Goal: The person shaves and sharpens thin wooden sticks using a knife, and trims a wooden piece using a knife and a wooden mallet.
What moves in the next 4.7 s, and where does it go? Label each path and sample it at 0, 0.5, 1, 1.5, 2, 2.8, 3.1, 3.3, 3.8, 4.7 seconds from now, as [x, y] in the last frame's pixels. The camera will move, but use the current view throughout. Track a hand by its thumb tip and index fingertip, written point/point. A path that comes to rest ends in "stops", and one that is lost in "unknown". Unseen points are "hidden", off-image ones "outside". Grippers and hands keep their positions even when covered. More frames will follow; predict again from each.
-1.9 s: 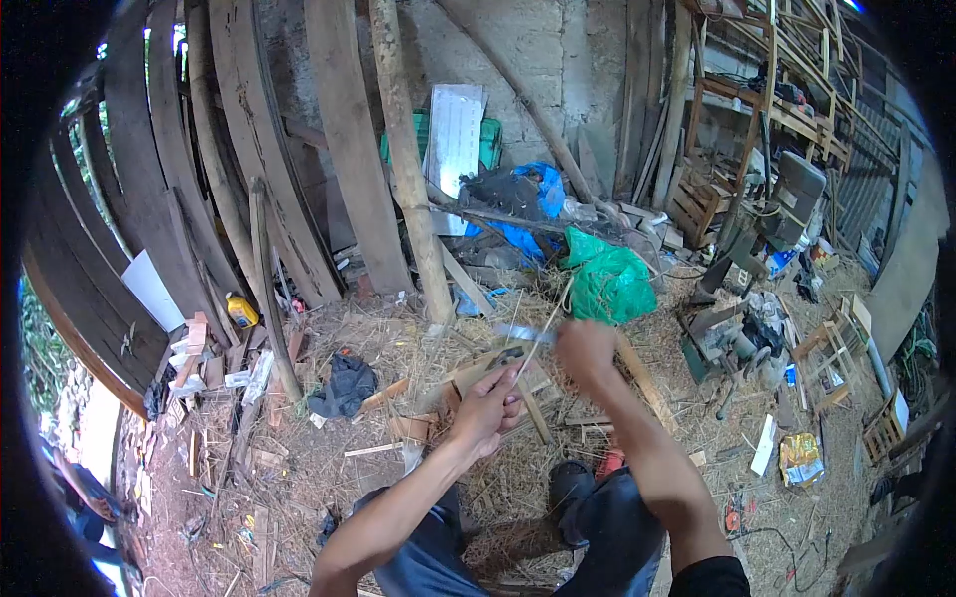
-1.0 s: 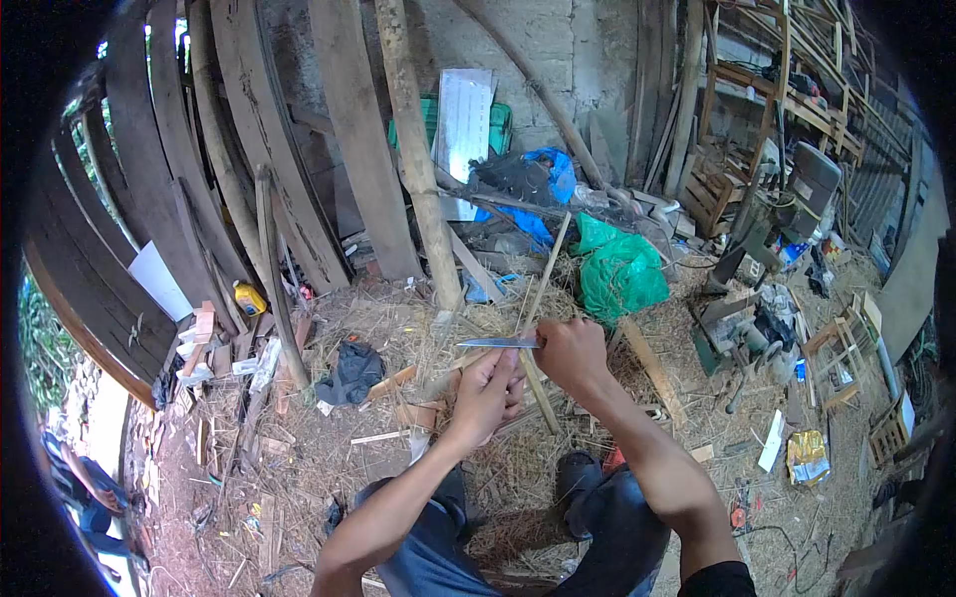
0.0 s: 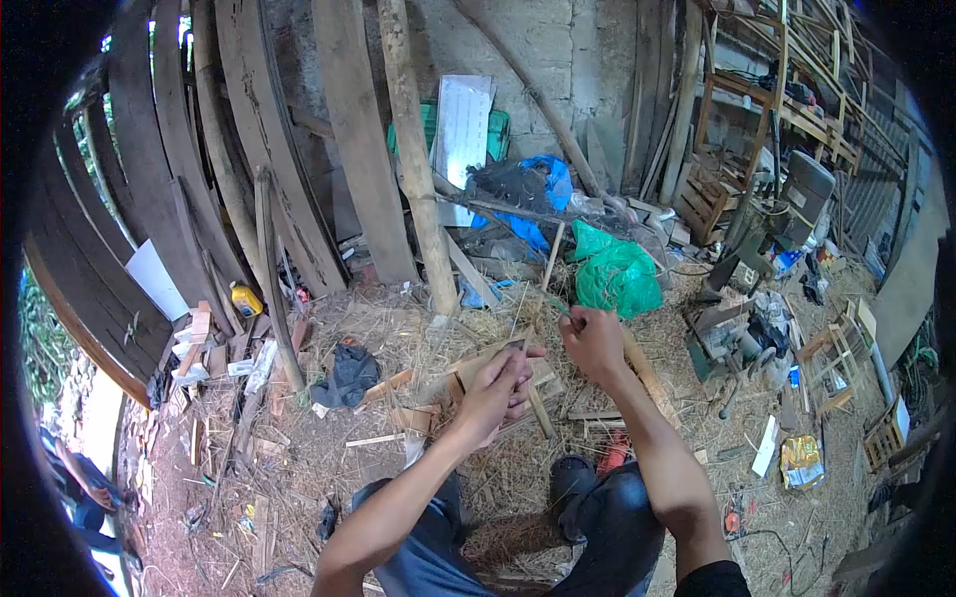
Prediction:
thin wooden stick: [542, 294] [544, 303] [541, 330] [541, 329] [550, 344] [549, 349] [539, 363] [539, 364] [459, 317] [529, 327]
knife with steel blade: [565, 313] [518, 355] [583, 302] [543, 321] [638, 346] [626, 278] [623, 279] [609, 282] [545, 334] [561, 315]
left hand: [520, 356]/[541, 357] [526, 361]/[537, 371] [525, 375]/[537, 383] [522, 372]/[534, 384] [517, 390]/[531, 405] [534, 375]/[532, 363] [534, 374]/[548, 373] [534, 378]/[540, 365] [464, 323]/[469, 324] [508, 364]/[504, 362]
right hand: [565, 321]/[572, 329] [542, 340]/[550, 341] [606, 303]/[607, 310] [571, 327]/[574, 333] [636, 336]/[655, 352] [586, 291]/[586, 305] [577, 297]/[578, 311] [566, 307]/[563, 309] [528, 370]/[532, 373] [573, 314]/[566, 300]

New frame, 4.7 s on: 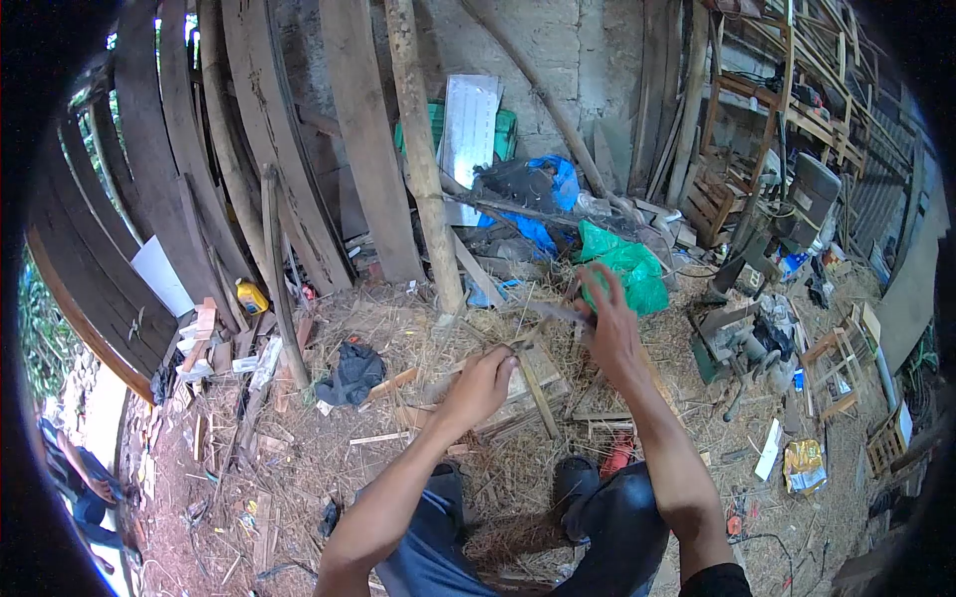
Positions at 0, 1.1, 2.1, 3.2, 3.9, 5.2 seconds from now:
thin wooden stick: [535, 327] [522, 311] [573, 349] [521, 350] [570, 330] [540, 312]
knife with steel blade: [568, 315] [620, 309] [630, 318] [603, 311] [667, 275] [545, 348]
left hand: [513, 363]/[509, 361] [512, 351]/[525, 348] [538, 390]/[543, 380] [515, 366]/[521, 360] [536, 377]/[538, 363] [517, 364]/[532, 349]
right hand: [579, 314]/[573, 300] [623, 318]/[630, 321] [644, 326]/[651, 332] [525, 359]/[527, 348] [602, 289]/[605, 293] [562, 329]/[569, 339]

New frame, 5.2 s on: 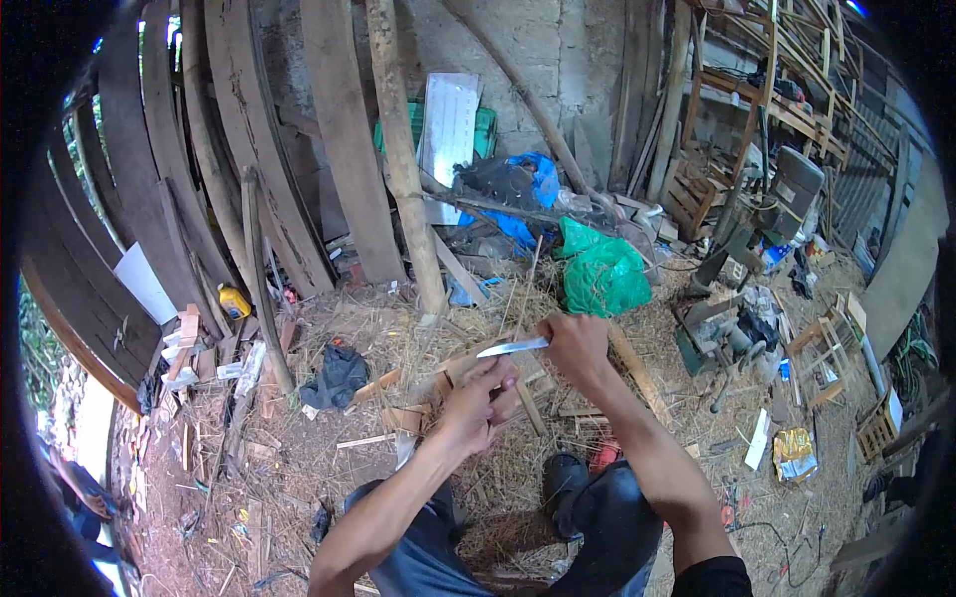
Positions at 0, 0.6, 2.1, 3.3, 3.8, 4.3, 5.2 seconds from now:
thin wooden stick: [523, 309] [566, 356] [523, 309] [528, 320] [547, 367] [519, 331] [473, 329]
knife with steel blade: [529, 345] [607, 312] [511, 342] [517, 345] [545, 314] [581, 274] [483, 319]
left hand: [502, 362]/[517, 346] [537, 400]/[553, 384] [508, 350]/[516, 334] [512, 357]/[524, 353] [530, 395]/[540, 382] [501, 368]/[501, 357] [467, 332]/[465, 325]
right hand: [545, 326]/[553, 335] [614, 319]/[619, 322] [532, 346]/[536, 349] [537, 344]/[537, 346] [626, 347]/[640, 356] [545, 297]/[540, 297] [490, 336]/[487, 330]

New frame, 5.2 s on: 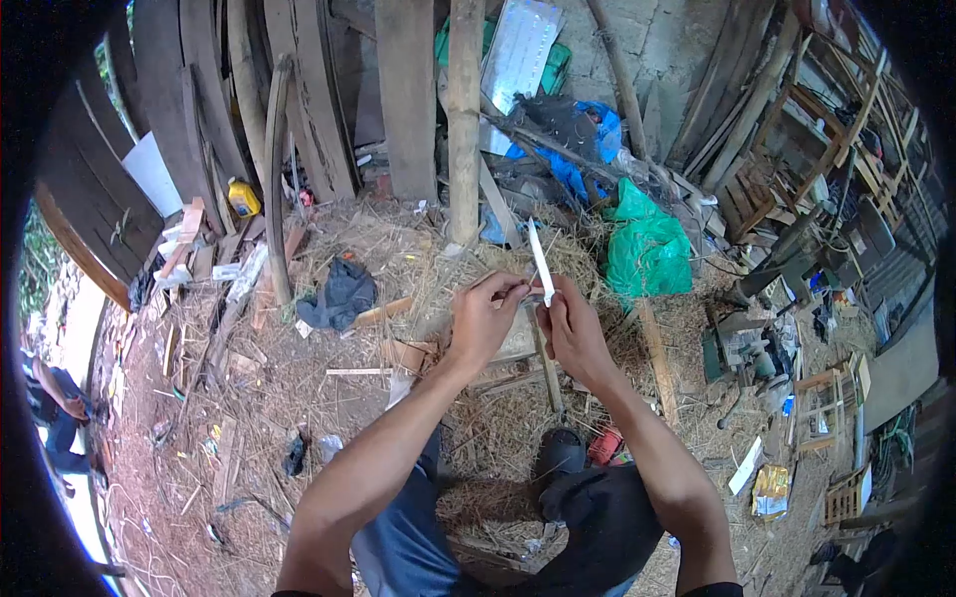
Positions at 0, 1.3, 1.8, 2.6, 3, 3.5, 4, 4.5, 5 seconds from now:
left hand: [522, 288]/[520, 279] [520, 308]/[523, 298] [518, 310]/[524, 295] [521, 312]/[521, 303] [515, 316]/[523, 298] [518, 315]/[525, 300] [516, 312]/[524, 301] [516, 311]/[526, 300] [531, 314]/[534, 308]

